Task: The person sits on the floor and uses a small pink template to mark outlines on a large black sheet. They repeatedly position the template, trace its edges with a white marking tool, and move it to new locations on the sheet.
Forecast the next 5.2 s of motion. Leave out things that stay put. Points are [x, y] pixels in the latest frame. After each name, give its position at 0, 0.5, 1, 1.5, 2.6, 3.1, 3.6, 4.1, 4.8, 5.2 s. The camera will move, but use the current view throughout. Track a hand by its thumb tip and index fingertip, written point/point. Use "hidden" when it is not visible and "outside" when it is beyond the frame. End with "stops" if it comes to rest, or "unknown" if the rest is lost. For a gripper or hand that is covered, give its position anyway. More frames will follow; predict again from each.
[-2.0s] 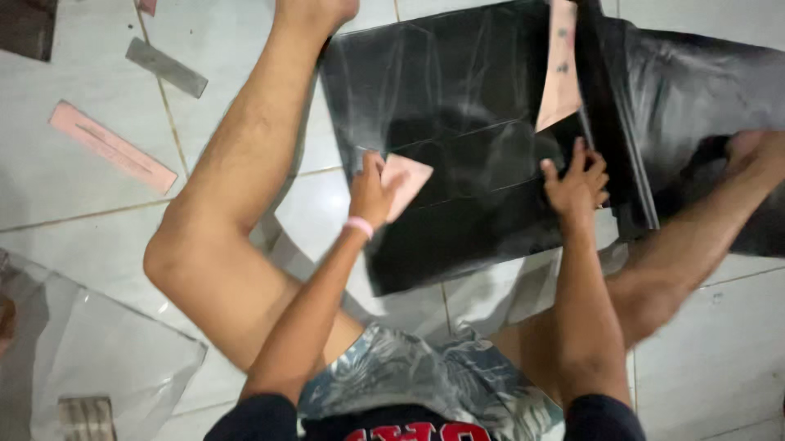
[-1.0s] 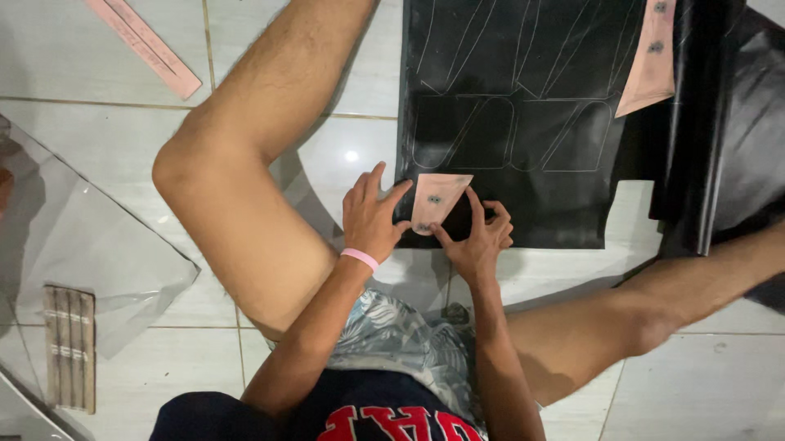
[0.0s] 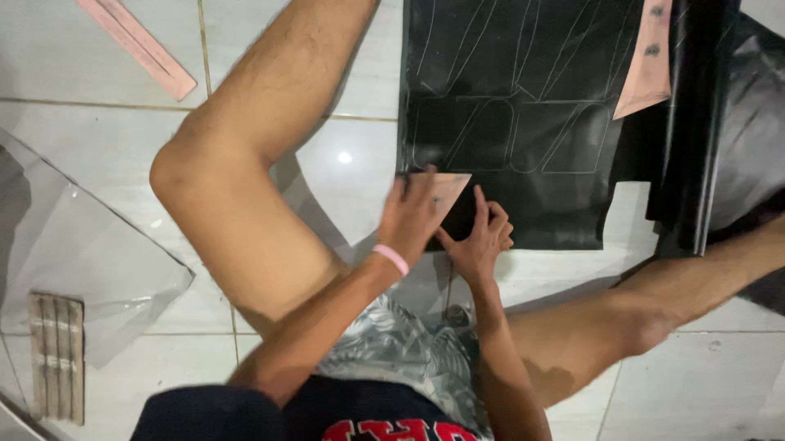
small pink template: [444, 196] [432, 195] [431, 195] [449, 182] [452, 186] [448, 194] [449, 190] [444, 199] [478, 210] [480, 207]
thin white marking tool: hidden hidden hidden hidden [457, 219] [442, 222] [456, 195] [476, 197] hidden hidden
left hand: [423, 214]/[424, 191] [427, 233]/[443, 212] [423, 214]/[447, 192] [435, 205]/[442, 192] [434, 198]/[447, 189] [427, 197]/[446, 166] [426, 194]/[445, 161] [433, 189]/[433, 164] [454, 204]/[454, 190] [451, 219]/[467, 197]
right hand: [438, 225]/[477, 190] [433, 231]/[422, 217] [443, 185]/[439, 167] [490, 202]/[478, 188] [476, 241]/[464, 228] [464, 227]/[455, 221] [482, 205]/[470, 199] [508, 210]/[496, 205] [473, 234]/[509, 199] [468, 231]/[509, 196]

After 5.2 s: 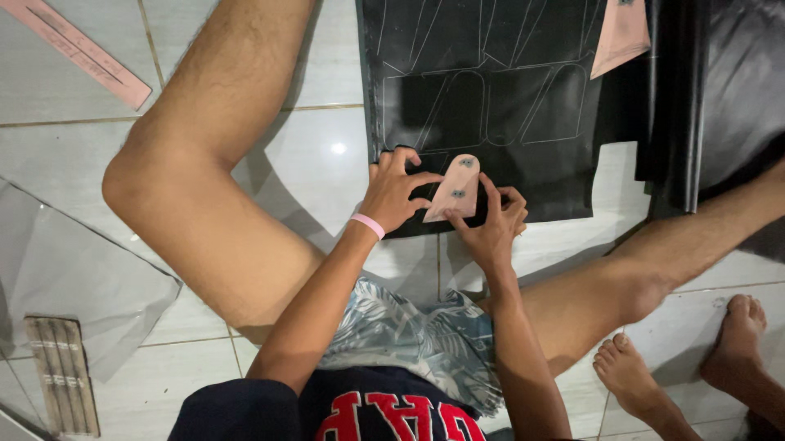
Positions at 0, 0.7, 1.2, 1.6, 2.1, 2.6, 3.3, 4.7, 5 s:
small pink template: [455, 191] [453, 196] [452, 193] [453, 190] [453, 192] [458, 191] [455, 193] [503, 178] [497, 174]
thin white marking tool: hidden hidden hidden hidden [478, 166] [472, 183] [465, 206] hidden hidden
left hand: [428, 206]/[440, 183] [429, 209]/[440, 184] [429, 210]/[436, 184] [441, 224]/[455, 203] [438, 217]/[464, 199] [441, 206]/[448, 204] [435, 218]/[434, 219] [474, 194]/[454, 156] [439, 196]/[440, 161]
right hand: [447, 216]/[483, 176] [445, 221]/[479, 182] [450, 219]/[483, 183] [464, 213]/[452, 203] [501, 183]/[486, 172] [469, 254]/[457, 244] [487, 215]/[479, 205] [501, 206]/[532, 180] [482, 212]/[519, 172]

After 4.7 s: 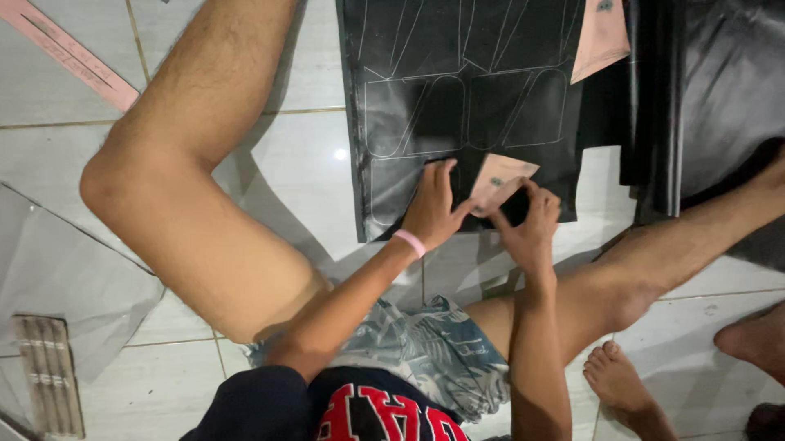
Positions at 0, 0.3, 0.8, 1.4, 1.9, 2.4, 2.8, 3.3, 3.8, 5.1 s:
small pink template: [498, 183] [491, 178] [484, 179] [483, 179] [482, 176] [478, 183] [480, 177] [485, 170] [479, 174] [501, 179]
left hand: [469, 198]/[448, 160] [435, 200]/[436, 165] [435, 201]/[460, 183] [438, 200]/[458, 184] [473, 209]/[488, 192] [470, 204]/[496, 183] [483, 209]/[488, 190] [468, 190]/[479, 177] [460, 202]/[475, 171] [507, 236]/[492, 216]
right hand: [497, 210]/[527, 184] [478, 216]/[514, 176] [475, 215]/[503, 171] [474, 215]/[501, 173] [510, 194]/[504, 184] [495, 168]/[488, 152] [559, 169]/[547, 156] [491, 236]/[480, 228] [503, 221]/[493, 212] [522, 210]/[551, 187]

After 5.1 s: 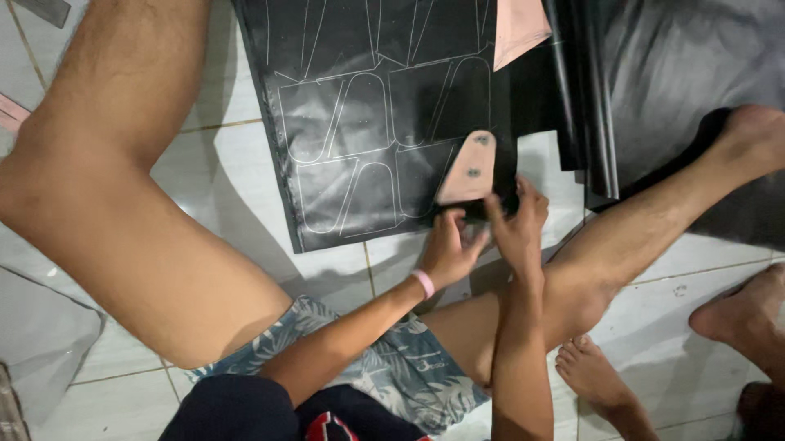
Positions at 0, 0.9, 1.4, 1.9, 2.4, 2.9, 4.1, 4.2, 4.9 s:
small pink template: [470, 170] [470, 179] [466, 174] [473, 174] [468, 177] [473, 175] [472, 179] [472, 177] [422, 194]
large black sheet: [439, 104] [439, 104] [439, 104] [439, 104] [439, 104] [439, 104] [439, 104] [439, 104] [469, 126]
left hand: [480, 227]/[464, 208] [442, 210]/[452, 172] [457, 198]/[464, 172] [468, 225]/[486, 204] [474, 202]/[484, 175] [455, 192]/[472, 178] [448, 201]/[460, 196] [447, 201]/[460, 196] [404, 211]/[421, 204]
right hand: [492, 200]/[519, 175] [457, 205]/[493, 166] [518, 175]/[544, 157] [471, 217]/[452, 207] [522, 202]/[508, 189] [489, 232]/[476, 221] [517, 168]/[509, 163] [517, 159]/[508, 155] [535, 179]/[525, 178]

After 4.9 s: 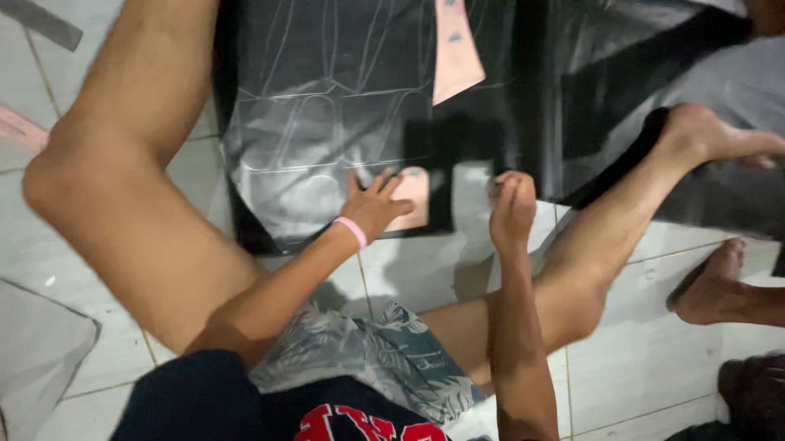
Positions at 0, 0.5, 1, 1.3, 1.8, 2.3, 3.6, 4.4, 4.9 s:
small pink template: [410, 200] [361, 256] [321, 254] hidden hidden hidden [387, 219] [374, 219] [375, 213]
large black sheet: [448, 123] [499, 164] [503, 176] [490, 178] [471, 231] [463, 217] [440, 188] stops
long flared pink template: [454, 47] [454, 47] [454, 47] [454, 47] [351, 196] [307, 94] stops
left hand: [392, 213]/[408, 208] [371, 236]/[368, 203] [348, 207]/[321, 165] [333, 213]/[309, 166] [370, 240]/[377, 202] [289, 295]/[303, 298] [321, 218]/[318, 197] [328, 234]/[347, 210] [371, 235]/[376, 208]
right hand: [511, 179]/[502, 180] [552, 216]/[574, 205] [529, 239]/[549, 225] [524, 251]/[548, 230] [462, 263]/[481, 241] [461, 243]/[480, 222] [379, 247]/[421, 213] [367, 246]/[404, 210] [406, 224]/[419, 207]

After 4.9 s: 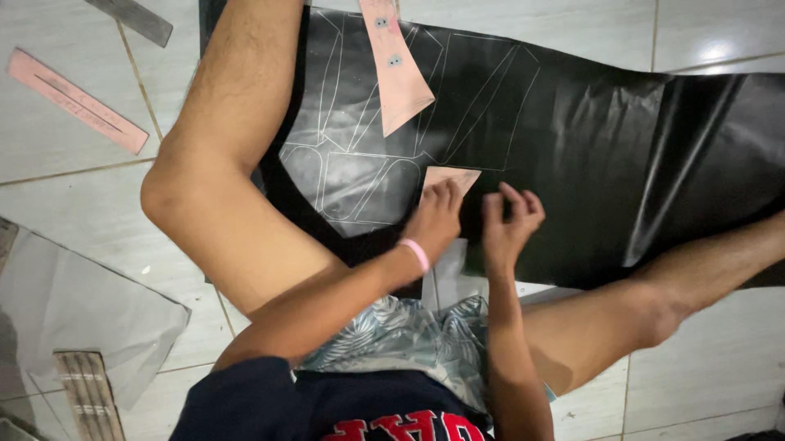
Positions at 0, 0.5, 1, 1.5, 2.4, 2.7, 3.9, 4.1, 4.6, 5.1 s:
small pink template: [446, 187] [450, 187] [445, 187] [450, 185] [446, 191] [444, 192] [475, 205] stops
thin white marking tool: hidden hidden hidden hidden [435, 219] [451, 193] hidden hidden hidden hidden
left hand: [444, 210]/[451, 182] [442, 221]/[460, 192] [455, 216]/[460, 195] [433, 201]/[447, 184] [425, 209]/[449, 163] [425, 206]/[449, 161] [449, 197]/[452, 182] [449, 206]/[459, 189] [446, 204]/[465, 193] [445, 201]/[465, 194]
right hand: [483, 199]/[497, 182] [453, 222]/[435, 213] [489, 180]/[473, 168] [469, 229]/[457, 212] [455, 229]/[448, 222] [474, 203]/[466, 198] [475, 235]/[507, 199] stops

